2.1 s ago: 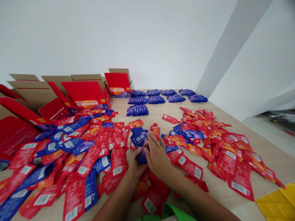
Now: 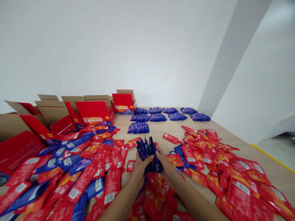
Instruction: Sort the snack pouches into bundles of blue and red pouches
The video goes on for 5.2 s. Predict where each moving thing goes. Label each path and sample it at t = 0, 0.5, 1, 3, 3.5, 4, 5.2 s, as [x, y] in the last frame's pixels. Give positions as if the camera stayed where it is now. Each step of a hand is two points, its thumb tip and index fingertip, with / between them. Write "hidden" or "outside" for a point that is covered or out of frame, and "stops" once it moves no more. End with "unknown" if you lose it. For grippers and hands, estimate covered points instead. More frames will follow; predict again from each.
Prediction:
bundle of blue pouches: [148, 155] [165, 146] [179, 133] [160, 136] [165, 129] [162, 126] [160, 125]
red pouch: [171, 139] [171, 139] [166, 136] hidden hidden hidden hidden
left hand: [153, 156]/[146, 147] [165, 141]/[168, 143] [163, 130]/[163, 127] unknown
right hand: [156, 152]/[151, 147] [169, 145]/[167, 142] [182, 134]/[179, 134] [156, 142]/[160, 132] unknown

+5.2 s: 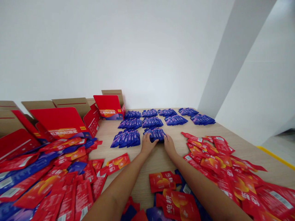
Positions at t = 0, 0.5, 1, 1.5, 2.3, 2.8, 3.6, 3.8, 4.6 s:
bundle of blue pouches: hidden hidden hidden hidden hidden [129, 204] [125, 207] [129, 210] [101, 193]
blue pouch: [159, 215] [159, 215] [159, 215] [159, 215] [159, 215] [160, 215] outside outside hidden
left hand: [157, 140]/[152, 134] [156, 144]/[152, 134] [158, 146]/[151, 134] [99, 190]/[104, 170] [65, 181]/[71, 175] [133, 217]/[132, 207] outside/[133, 216] outside/[132, 214] [111, 211]/[109, 206]
right hand: [165, 135]/[163, 133] [166, 136]/[164, 133] [168, 136]/[169, 131] [168, 151]/[168, 143] outside/[160, 215] outside/[159, 206] [159, 217]/[150, 210] outside/[132, 219] outside

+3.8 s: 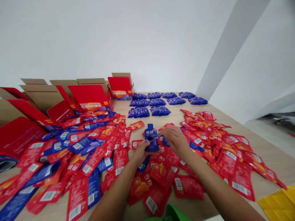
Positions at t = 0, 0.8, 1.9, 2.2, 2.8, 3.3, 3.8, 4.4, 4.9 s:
bundle of blue pouches: [151, 139] [135, 131] [154, 145] [155, 141] [158, 145] [152, 143] [147, 139] [148, 140] [150, 144]
blue pouch: [144, 163] [144, 160] [155, 145] hidden hidden hidden hidden hidden hidden
blue pouch: hidden [169, 142] [169, 142] [169, 142] [169, 142] [169, 142] [169, 136] [153, 137] hidden
left hand: [151, 143]/[153, 141] [143, 137]/[140, 137] [156, 150]/[156, 142] [157, 148]/[155, 140] [160, 154]/[160, 145] [153, 153]/[154, 146] [149, 146]/[149, 139] [144, 137]/[150, 139] [153, 154]/[154, 147]
right hand: [164, 138]/[156, 135] [155, 152]/[146, 146] [156, 133]/[152, 131] [155, 134]/[158, 124] [158, 127]/[162, 135] [163, 125]/[161, 132] [172, 140]/[167, 137] [156, 147]/[149, 146] [154, 139]/[154, 131]

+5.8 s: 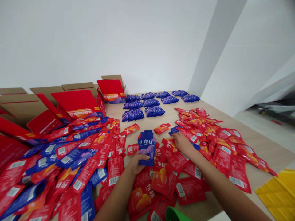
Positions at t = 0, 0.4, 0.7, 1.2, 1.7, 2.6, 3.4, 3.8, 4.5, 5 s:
blue pouch: [195, 146] [179, 137] [178, 132] [153, 145] [159, 158] [148, 148] hidden hidden hidden hidden
left hand: [150, 158]/[152, 152] [147, 152]/[150, 148] [148, 155]/[150, 147] [148, 154]/[148, 148] [150, 152]/[149, 147] [145, 143]/[145, 142] [142, 142]/[144, 142] [143, 143]/[143, 141] [142, 143]/[142, 143] [147, 146]/[147, 144]
right hand: [177, 136]/[174, 134] [178, 140]/[178, 134] [180, 133]/[179, 130] [154, 137]/[152, 135] [159, 157]/[154, 153] [151, 139]/[151, 137] [156, 140]/[157, 138] stops

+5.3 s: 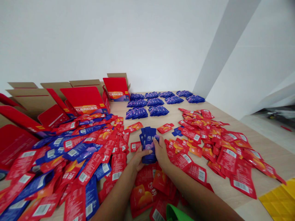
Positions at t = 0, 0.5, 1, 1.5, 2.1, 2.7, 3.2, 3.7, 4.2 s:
blue pouch: [177, 131] [177, 131] [180, 134] [184, 132] [147, 145] hidden hidden hidden hidden
left hand: [153, 152]/[151, 144] [152, 155]/[152, 144] [149, 150]/[150, 146] [148, 151]/[151, 145] [147, 144]/[147, 141] [146, 143]/[145, 140] [147, 144]/[144, 140] [144, 141]/[143, 139] [145, 141]/[144, 139]
right hand: [154, 139]/[155, 137] [155, 129]/[154, 135] [183, 137]/[177, 130] [187, 129]/[184, 130] [146, 137]/[143, 136] [148, 139]/[151, 134] [151, 139]/[152, 137] [156, 137]/[157, 136] [151, 140]/[152, 137]

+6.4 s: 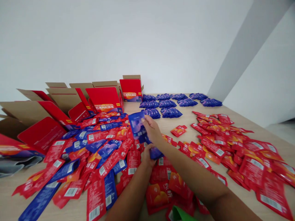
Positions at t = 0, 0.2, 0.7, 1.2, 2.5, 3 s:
bundle of blue pouches: [154, 149] [157, 147] [155, 144] [152, 141] hidden hidden
blue pouch: [138, 123] [154, 134] [159, 136] [152, 139] hidden hidden
right hand: [142, 120]/[140, 124] [161, 127]/[161, 132] [164, 135]/[162, 134] [155, 140]/[155, 140] [110, 150]/[106, 148] [121, 145]/[112, 144]

